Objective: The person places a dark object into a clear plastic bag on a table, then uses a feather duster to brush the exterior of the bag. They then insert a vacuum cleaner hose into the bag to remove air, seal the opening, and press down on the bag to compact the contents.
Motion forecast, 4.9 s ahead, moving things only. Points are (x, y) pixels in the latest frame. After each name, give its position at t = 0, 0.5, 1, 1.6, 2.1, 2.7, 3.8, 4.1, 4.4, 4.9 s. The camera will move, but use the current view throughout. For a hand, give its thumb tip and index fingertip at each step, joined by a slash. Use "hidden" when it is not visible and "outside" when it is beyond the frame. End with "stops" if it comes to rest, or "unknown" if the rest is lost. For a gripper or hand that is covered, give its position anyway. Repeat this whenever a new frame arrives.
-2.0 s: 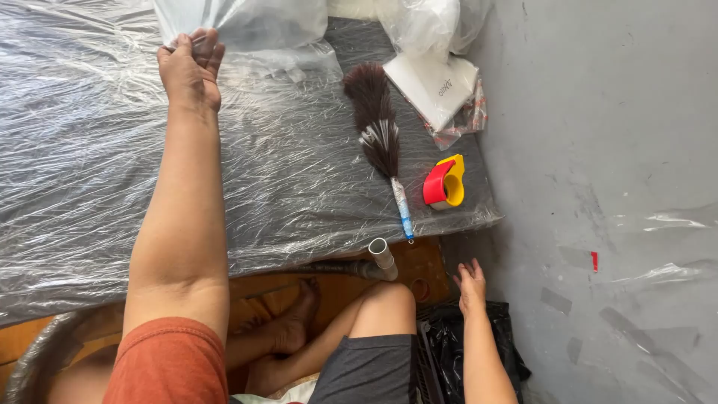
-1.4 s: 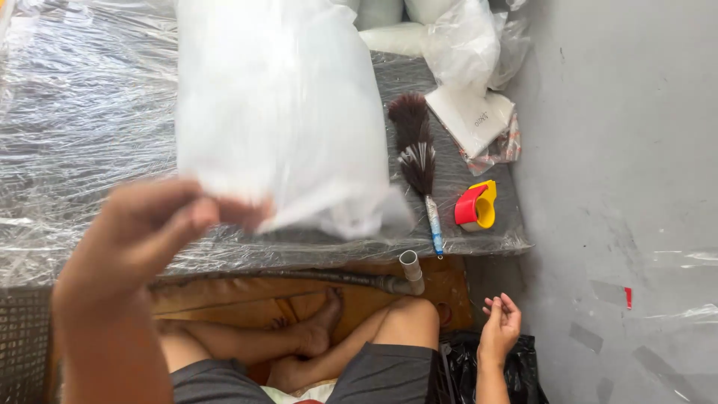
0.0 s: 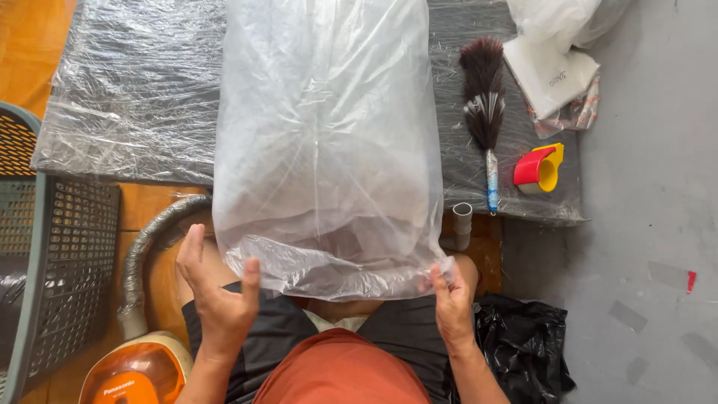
white pillow in clear plastic bag: (325, 135) (324, 141) (320, 112) (332, 100) (281, 142) (264, 149) (261, 147) (257, 145) (270, 151) (265, 129)
dark feather duster: (485, 114) (485, 114) (485, 114) (485, 114) (485, 114) (481, 114) (423, 80) (372, 89) (251, 131) (421, 4)
left hand: (261, 263)/(207, 230) (288, 273)/(287, 258) (292, 297)/(289, 267) (284, 205)/(225, 188) (159, 203)/(92, 194) (315, 253)/(286, 216) (311, 262)/(288, 230) (313, 264)/(286, 232) (315, 269)/(281, 240) (304, 267)/(282, 235)
right hand: (434, 271)/(427, 262) (382, 328)/(378, 319) (338, 281)/(349, 243) (379, 199)/(423, 179) (318, 283)/(320, 247) (472, 179)/(494, 166) (445, 194)/(455, 170) (434, 171)/(440, 148) (369, 187)/(366, 156) (463, 103)/(471, 84)

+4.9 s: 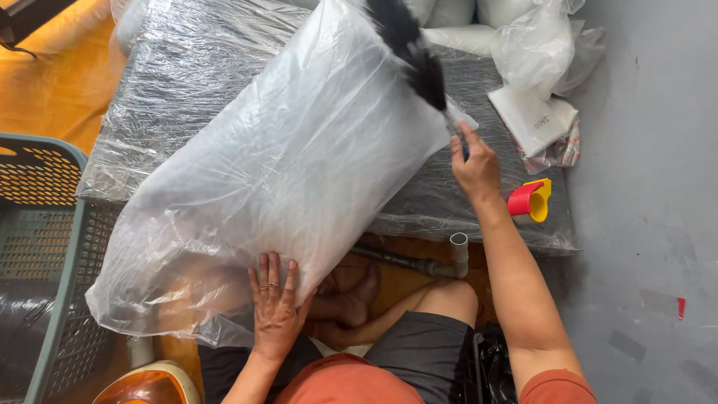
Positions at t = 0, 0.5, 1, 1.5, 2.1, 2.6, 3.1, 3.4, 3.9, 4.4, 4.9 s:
white pillow in clear plastic bag: (280, 168) (270, 163) (280, 176) (288, 166) (280, 174) (291, 177) (300, 182) (300, 184) (300, 162) (308, 114) (302, 115)
dark feather duster: (417, 62) (508, 104) (476, 200) (316, 236) (425, 151) (328, 139) (282, 168) (506, 122) (480, 133) (524, 156) (497, 149)
left hand: (312, 295)/(292, 263) (211, 281)/(187, 244) (145, 268)/(131, 237) (191, 243)/(152, 233) (206, 249)/(172, 240) (292, 286)/(243, 273) (298, 299)/(250, 276) (291, 306)/(234, 279) (237, 262)/(219, 239) (201, 159)/(183, 161) (183, 165)/(173, 163)
right hand: (458, 144)/(464, 127) (473, 177)/(476, 188) (443, 273)/(443, 277) (383, 302)/(385, 273) (454, 234)/(465, 209) (392, 237)/(398, 204) (371, 225)/(366, 192) (486, 187)/(510, 184) (449, 232)/(450, 233) (480, 237)/(472, 241) (462, 231)/(451, 227)

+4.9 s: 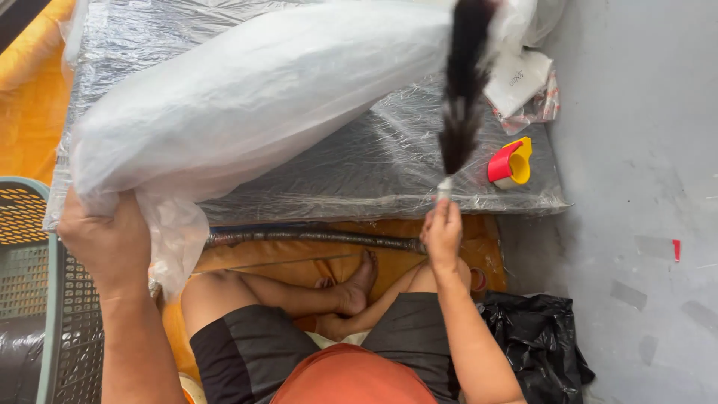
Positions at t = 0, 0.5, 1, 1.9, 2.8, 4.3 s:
white pillow in clear plastic bag: (247, 107) (270, 157) (288, 177) (274, 171) (277, 169) (336, 183)
dark feather duster: (461, 112) (454, 117) (388, 140) (319, 109) (394, 126) (336, 112)
left hand: (125, 179)/(114, 178) (226, 277)/(210, 257) (254, 325)/(230, 282) (313, 260)/(258, 231) (143, 152)/(103, 147) (278, 289)/(258, 269)
right hand: (440, 203)/(429, 200) (427, 231)/(437, 202) (383, 244)/(391, 211) (409, 140)/(393, 131) (386, 214)/(393, 221) (421, 161)/(433, 152)

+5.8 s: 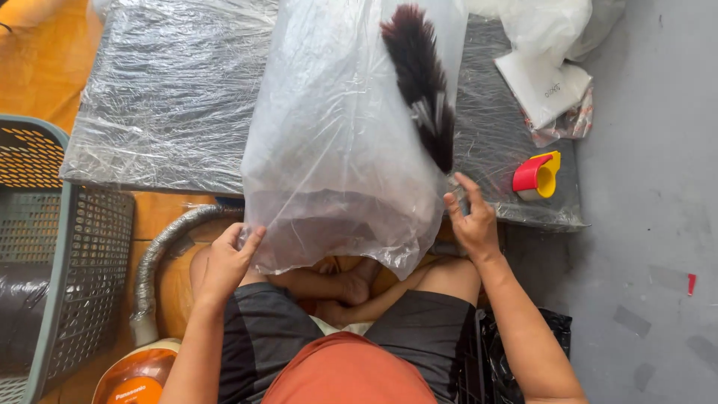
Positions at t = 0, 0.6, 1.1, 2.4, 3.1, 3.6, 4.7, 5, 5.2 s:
white pillow in clear plastic bag: (348, 118) (352, 133) (345, 133) (351, 131) (343, 138) (357, 138) (359, 113) (355, 112) (356, 124)
dark feather duster: (429, 110) (364, 239) (424, 160) (448, 182) (447, 123) (339, 231) (330, 128) (483, 41) (382, 83)
left hand: (262, 230)/(258, 233) (233, 243)/(230, 240) (240, 245)/(237, 245) (396, 296)/(365, 260) (333, 212)/(332, 222) (352, 249)/(356, 263) (296, 151)/(265, 150) (300, 136)/(260, 128) (301, 132)/(252, 118)
right hand: (446, 200)/(454, 179) (438, 261)/(431, 238) (448, 251)/(449, 226) (462, 272)/(465, 263) (476, 200)/(477, 183) (427, 246)/(416, 224) (417, 158)/(414, 137) (486, 123)/(492, 112) (449, 140)/(450, 123)

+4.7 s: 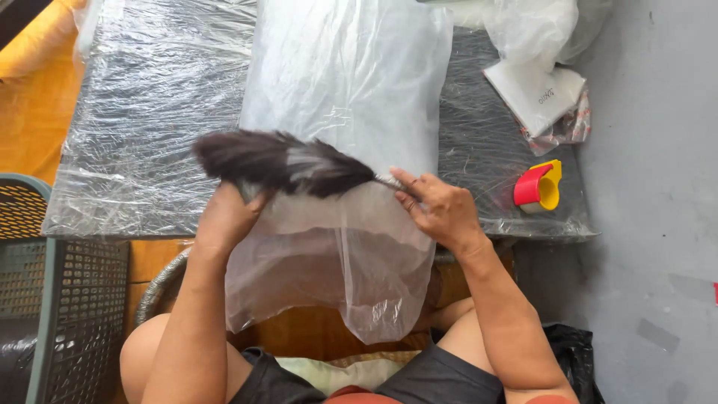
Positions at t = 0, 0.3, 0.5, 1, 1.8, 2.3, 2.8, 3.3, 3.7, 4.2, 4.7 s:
white pillow in clear plastic bag: (342, 140) (338, 140) (340, 151) (342, 140) (344, 134) (341, 135) (369, 121) (355, 155) (302, 153) (309, 150) (305, 159)
dark feather duster: (309, 166) (465, 58) (362, 111) (433, 92) (300, 163) (447, 103) (538, 36) (312, 54) (421, 59) (387, 77) (395, 82)
left hand: (276, 190)/(244, 191) (278, 177)/(236, 169) (279, 173)/(228, 160) (286, 160)/(235, 147) (286, 180)/(243, 172) (290, 174)/(225, 155) (319, 179)/(272, 179) (364, 237)/(353, 242) (382, 284)/(385, 291) (419, 368)/(426, 354) (318, 272)/(281, 231)
right hand: (404, 189)/(400, 167) (476, 143)/(482, 129) (438, 166)/(437, 146) (449, 166)/(450, 176) (407, 195)/(404, 171) (438, 161)/(437, 180) (447, 147)/(461, 159) (355, 202)/(343, 161) (410, 178)/(416, 173) (413, 175)/(409, 189) (436, 171)/(437, 151)

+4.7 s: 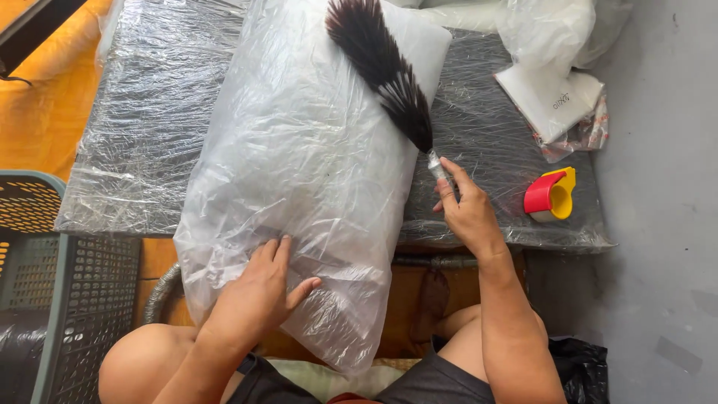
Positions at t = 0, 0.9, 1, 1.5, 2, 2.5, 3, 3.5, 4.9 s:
white pillow in clear plastic bag: (309, 168) (311, 164) (306, 162) (311, 161) (313, 158) (314, 161) (310, 162) (305, 161) (323, 171)
dark feather duster: (398, 93) (470, 108) (398, 100) (342, 139) (438, 104) (430, 102) (388, 97) (324, 43) (353, 201)
left hand: (317, 283)/(282, 241) (295, 238)/(263, 232) (285, 232)/(260, 233) (256, 216)/(243, 231) (255, 198)/(228, 214) (361, 260)/(311, 182) (354, 258)/(313, 192) (359, 257)/(317, 195) (174, 170)/(165, 174)
right hand: (439, 183)/(441, 162) (468, 160)/(472, 168) (442, 175)/(446, 181) (434, 197)/(431, 198) (460, 182)/(469, 183) (448, 185)/(459, 180) (441, 176)/(452, 149) (393, 72)/(398, 54) (418, 302)/(424, 299)

